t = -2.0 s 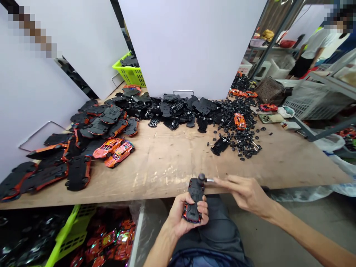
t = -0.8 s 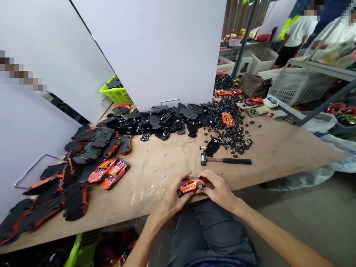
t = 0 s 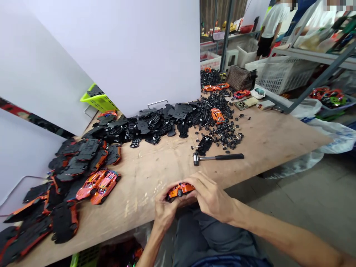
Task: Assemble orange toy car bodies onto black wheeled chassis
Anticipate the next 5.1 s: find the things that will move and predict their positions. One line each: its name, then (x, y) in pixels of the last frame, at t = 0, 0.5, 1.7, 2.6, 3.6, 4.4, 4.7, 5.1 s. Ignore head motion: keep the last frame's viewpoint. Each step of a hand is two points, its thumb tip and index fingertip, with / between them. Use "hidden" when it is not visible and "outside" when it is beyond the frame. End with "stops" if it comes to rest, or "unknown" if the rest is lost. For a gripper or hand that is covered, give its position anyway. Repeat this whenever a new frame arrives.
orange toy car: (180, 191) (113, 173) (87, 165) stops
black wheeled chassis: (205, 145) (205, 145) (201, 140) (177, 163) (176, 181) (181, 184) (180, 183) (176, 176)
orange toy car body: (217, 115) (217, 115) (217, 115) (217, 115) (218, 110) (177, 180) stops
left hand: (186, 194)/(182, 184) (113, 174)/(112, 164) unknown
right hand: (197, 191)/(181, 184) (205, 165)/(203, 160) (205, 136)/(206, 136) (171, 173)/(174, 170) (212, 107)/(215, 108) (180, 186)/(170, 174) (178, 191)/(170, 175) (175, 186)/(173, 169)

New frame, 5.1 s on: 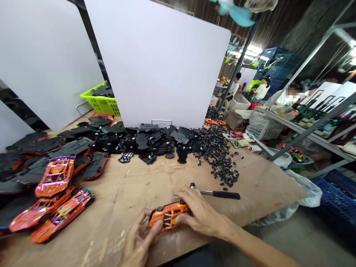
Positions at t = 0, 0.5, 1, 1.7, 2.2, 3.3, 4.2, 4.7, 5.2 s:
small black-handled hammer: (215, 193) (215, 193) (215, 193) (215, 193) (215, 193) (195, 230) (206, 198) (210, 193) (210, 193)
black wheeled chassis: (168, 211) (179, 220) (183, 219) (175, 223) (179, 218) outside outside (171, 235) (170, 233)
orange toy car body: (169, 215) (179, 224) (182, 221) (175, 225) (179, 221) outside outside (170, 228) (169, 226)
left hand: (161, 219)/(158, 215) (177, 230)/(177, 225) (188, 223)/(183, 221) (182, 227)/(175, 221) (173, 222)/(175, 221) outside outside (178, 242)/(172, 223) (173, 234)/(172, 220)
right hand: (171, 226)/(170, 201) (184, 224)/(183, 215) (185, 223)/(186, 211) (188, 225)/(181, 223) (184, 222)/(183, 215) (207, 234)/(188, 235) (209, 204)/(201, 197) (183, 233)/(182, 223) (184, 225)/(183, 218)

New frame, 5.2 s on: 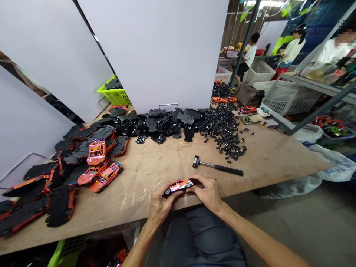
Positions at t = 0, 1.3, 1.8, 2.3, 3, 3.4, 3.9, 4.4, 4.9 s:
orange toy car: (97, 151) (97, 151) (97, 151) (97, 151) (97, 151) (99, 164) (75, 151) (83, 161) hidden
pair of orange toy cars: (101, 175) (101, 175) (103, 180) (117, 181) hidden hidden hidden hidden hidden
handful of orange and black toy cars: (61, 205) (61, 205) (56, 196) (65, 189) hidden hidden hidden hidden hidden
handful of orange and black toy cars: hidden hidden hidden hidden (13, 210) (13, 210) (40, 187) (56, 200) hidden
left hand: (181, 191)/(180, 183) (73, 197)/(33, 197) (57, 206)/(44, 193) (81, 189)/(65, 180) unknown
right hand: (190, 186)/(189, 182) (136, 190)/(130, 170) (111, 192)/(85, 178) (110, 188)/(103, 185) outside (101, 174)/(97, 164) (76, 163)/(66, 150) (79, 171)/(81, 152) outside

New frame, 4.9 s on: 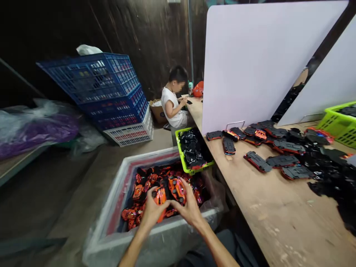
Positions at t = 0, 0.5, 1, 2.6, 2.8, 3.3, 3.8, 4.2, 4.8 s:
bunch of orange and black toy cars: (273, 162) (270, 161) (287, 163) (236, 199) (197, 189) hidden hidden hidden hidden
bunch of orange and black toy cars: (257, 136) (257, 136) (257, 136) (257, 136) (257, 136) (257, 136) (245, 130) (246, 134) (177, 182)
left hand: (169, 197)/(157, 187) (230, 147)/(224, 136) (234, 138)/(237, 122) unknown
right hand: (175, 201)/(182, 178) (255, 163)/(260, 153) (299, 173)/(284, 154) (237, 203)/(247, 191) (201, 190)/(205, 184) (233, 144)/(238, 137) (249, 142)/(249, 129) (252, 142)/(249, 133) (187, 188)/(183, 170)

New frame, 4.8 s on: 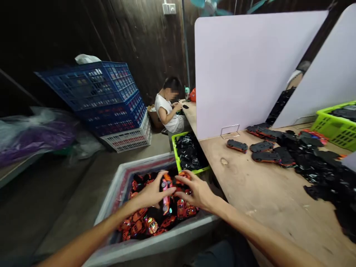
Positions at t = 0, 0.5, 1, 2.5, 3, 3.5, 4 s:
bunch of orange and black toy cars: (264, 152) (264, 152) (253, 148) (209, 178) hidden hidden hidden
left hand: (173, 189)/(169, 172) (235, 157)/(242, 140) (258, 131)/(265, 125) (207, 174)/(205, 171) unknown
right hand: (180, 196)/(177, 177) (269, 168)/(264, 143) unknown

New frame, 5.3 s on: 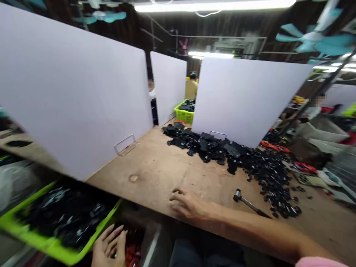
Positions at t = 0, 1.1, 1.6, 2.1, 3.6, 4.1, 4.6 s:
heap of black chassis plates: (177, 133) (174, 135) (174, 142) (181, 144) stops
white divider board: (242, 100) (242, 100) (242, 100) (242, 100) (229, 98) (222, 95) (219, 93)
left hand: (122, 232)/(111, 228) (177, 126)/(176, 125) (182, 135)/(177, 133) (175, 128)/(170, 126) (192, 127)/(189, 125) (191, 126)/(188, 127) unknown

